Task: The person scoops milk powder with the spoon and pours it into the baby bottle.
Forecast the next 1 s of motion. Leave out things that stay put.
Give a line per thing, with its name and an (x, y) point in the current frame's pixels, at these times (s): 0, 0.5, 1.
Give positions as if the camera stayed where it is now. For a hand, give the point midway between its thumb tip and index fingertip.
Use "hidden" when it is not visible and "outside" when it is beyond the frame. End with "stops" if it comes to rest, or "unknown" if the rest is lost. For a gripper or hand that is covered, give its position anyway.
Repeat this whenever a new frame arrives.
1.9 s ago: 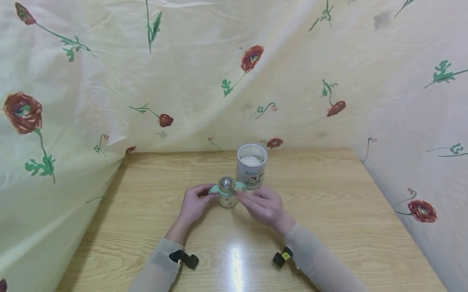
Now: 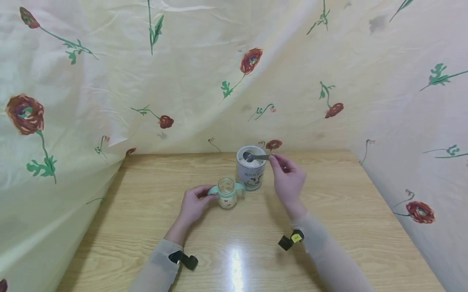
right hand: (279, 156) (272, 153) (266, 156)

